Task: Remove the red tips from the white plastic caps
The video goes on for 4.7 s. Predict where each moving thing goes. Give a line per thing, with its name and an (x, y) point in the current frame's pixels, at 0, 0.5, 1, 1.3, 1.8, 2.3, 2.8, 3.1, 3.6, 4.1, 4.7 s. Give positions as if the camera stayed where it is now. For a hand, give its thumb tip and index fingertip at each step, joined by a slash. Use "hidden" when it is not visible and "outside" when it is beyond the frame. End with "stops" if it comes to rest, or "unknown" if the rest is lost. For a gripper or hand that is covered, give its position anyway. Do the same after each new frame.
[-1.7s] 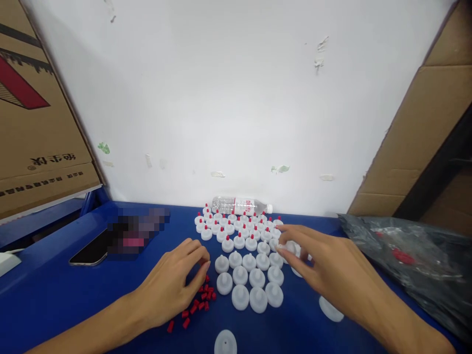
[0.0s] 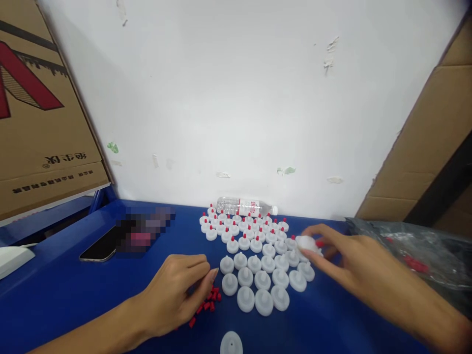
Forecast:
white plastic cap: (298, 280) (298, 280) (298, 280) (298, 280) (304, 297) (296, 301) stops
white plastic cap: (308, 246) (230, 332) (227, 315) (282, 243) (291, 263) (298, 280) stops
white plastic cap: (302, 241) (302, 241) (302, 241) (302, 241) (302, 241) (302, 241) (305, 226) (289, 236) (230, 296) hidden hidden
small red tip: (294, 238) (217, 320) hidden hidden hidden hidden hidden hidden hidden hidden hidden
small red tip: (305, 234) (305, 234) (305, 234) (305, 234) (305, 234) (295, 231) (286, 228) (280, 226) hidden hidden hidden
left hand: (211, 269)/(199, 296) (219, 332)/(222, 316) (207, 298)/(196, 320) (204, 261)/(197, 279) (210, 263)/(202, 282) (212, 265)/(217, 273) (210, 270)/(220, 271) (212, 261)/(207, 276) (216, 295)/(213, 311) (193, 246)/(177, 277) (207, 261)/(213, 270)
right hand: (304, 249)/(303, 240) (216, 345)/(235, 322) (234, 316)/(231, 294) (290, 252)/(278, 251) (294, 289)/(300, 295) (307, 232)/(304, 234) (307, 230)/(297, 224) (290, 242)/(278, 235) (230, 306)/(229, 316) (278, 262)/(263, 266) (299, 232)/(300, 249)

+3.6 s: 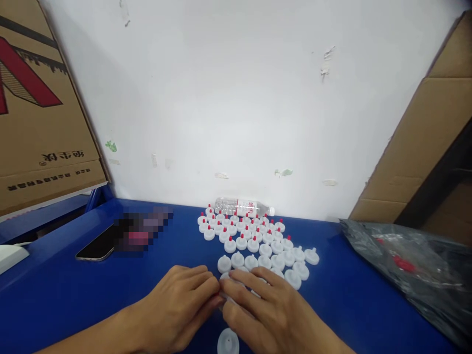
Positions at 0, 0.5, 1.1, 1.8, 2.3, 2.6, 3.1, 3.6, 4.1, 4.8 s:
white plastic cap: (229, 293) hidden hidden hidden (295, 239) stops
white plastic cap: (288, 244) hidden hidden (294, 238) (227, 285) (223, 303) (284, 221) hidden hidden hidden
small red tip: (289, 238) hidden hidden hidden (222, 281) hidden hidden hidden hidden hidden
left hand: (215, 292)/(211, 308) (192, 245)/(177, 275) (206, 260)/(211, 269) (206, 267)/(214, 272) (215, 290)/(222, 277) (215, 299)/(213, 304) (198, 233)/(182, 256) (210, 267)/(212, 277) (209, 274)/(214, 284) (207, 276)/(220, 277)
right hand: (228, 302)/(227, 312) (275, 260)/(260, 265) (295, 233)/(296, 249) (287, 239)/(284, 233) (234, 296)/(225, 296) (224, 304)/(222, 314) (282, 224)/(274, 219) (284, 233)/(285, 242) (283, 235)/(283, 243) (283, 226)/(275, 227)

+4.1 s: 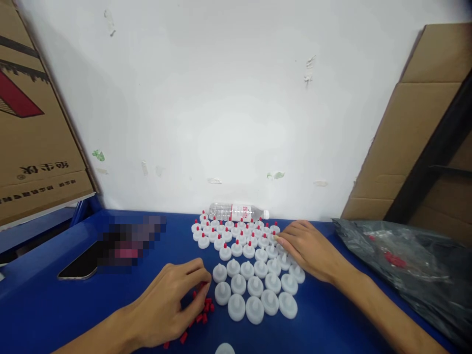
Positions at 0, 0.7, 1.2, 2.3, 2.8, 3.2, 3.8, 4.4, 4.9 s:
white plastic cap: hidden hidden (280, 243) (219, 297) (282, 226) (279, 234) stops
white plastic cap: hidden hidden hidden (271, 241) hidden hidden hidden (249, 268) (219, 304)
left hand: (203, 286)/(209, 296) (202, 287)/(215, 288) (205, 282)/(207, 292) (198, 294)/(192, 321) (204, 285)/(208, 299) (205, 283)/(210, 294) (202, 290)/(215, 288) (205, 287)/(217, 278) (204, 309)/(202, 321)
right hand: (278, 239)/(278, 247) (277, 230)/(270, 231) (271, 239)/(275, 238) (230, 307)/(221, 318) (283, 230)/(277, 223) (282, 233)/(274, 234) (277, 240)/(269, 239) (247, 268)/(237, 257) (221, 312)/(215, 317)

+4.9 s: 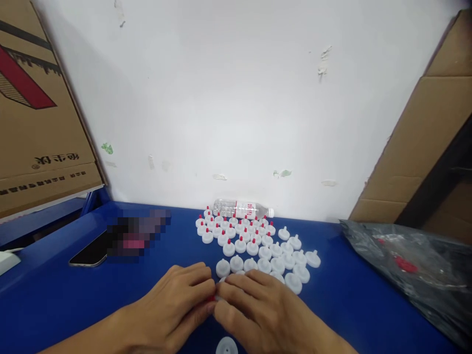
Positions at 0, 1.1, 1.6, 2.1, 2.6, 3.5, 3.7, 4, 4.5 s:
white plastic cap: (223, 298) (276, 235) hidden hidden hidden hidden hidden hidden hidden
white plastic cap: (267, 241) hidden hidden hidden (265, 249) (267, 230) hidden hidden hidden
small red tip: (268, 234) hidden hidden hidden (254, 241) hidden hidden hidden hidden
left hand: (208, 302)/(206, 314) (206, 278)/(219, 281) (202, 282)/(219, 285) (205, 286)/(218, 292) (208, 281)/(223, 276) (209, 281)/(213, 291) (208, 280)/(212, 293) (207, 279)/(215, 291) (205, 280)/(222, 276)
right hand: (226, 306)/(219, 311) (279, 238)/(270, 232) (279, 239)/(270, 236) (269, 250)/(260, 239) (267, 251)/(251, 252) (273, 240)/(264, 227) (273, 242)/(263, 232) (271, 244)/(261, 235) (273, 242)/(260, 234)

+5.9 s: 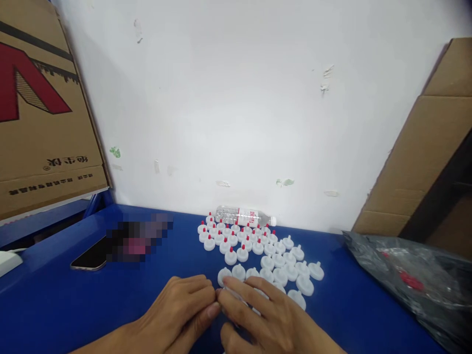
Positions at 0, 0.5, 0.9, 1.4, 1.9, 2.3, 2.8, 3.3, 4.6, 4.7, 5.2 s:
white plastic cap: (227, 300) (268, 249) hidden hidden hidden hidden hidden hidden hidden hidden hidden
white plastic cap: (272, 238) (272, 238) (272, 238) (271, 232) (270, 227) (228, 258) (221, 286) (264, 221) hidden hidden hidden
small red tip: hidden hidden hidden hidden (260, 227) (217, 256) hidden hidden hidden hidden hidden
left hand: (209, 302)/(211, 320) (207, 259)/(195, 292) (215, 272)/(220, 279) (213, 275)/(225, 280) (210, 282)/(224, 271) (208, 278)/(216, 266) (199, 282)/(203, 302) (196, 279)/(186, 302) (204, 287)/(220, 278) (205, 287)/(220, 278) (204, 269)/(213, 253)
right hand: (228, 323)/(221, 330) (268, 253)/(259, 240) (263, 265)/(249, 250) (283, 236)/(273, 232) (262, 224)/(265, 225) (228, 272)/(220, 253) (214, 291)/(215, 294) (260, 225)/(256, 222) (264, 226)/(267, 239) (263, 227)/(268, 242) (240, 263)/(245, 248)

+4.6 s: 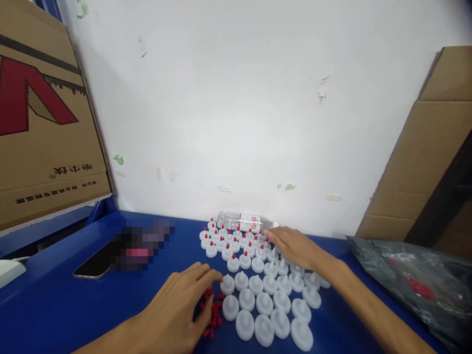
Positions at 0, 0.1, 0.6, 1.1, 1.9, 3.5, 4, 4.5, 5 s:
white plastic cap: hidden hidden (251, 259) (236, 283) hidden (274, 239) hidden hidden hidden
left hand: (206, 296)/(222, 286) (208, 296)/(222, 286) (206, 277)/(215, 261) (209, 280)/(200, 311) (208, 279)/(207, 292) unknown
right hand: (266, 231)/(269, 244) (265, 233)/(270, 248) (243, 271)/(248, 255) (234, 299)/(231, 279) unknown

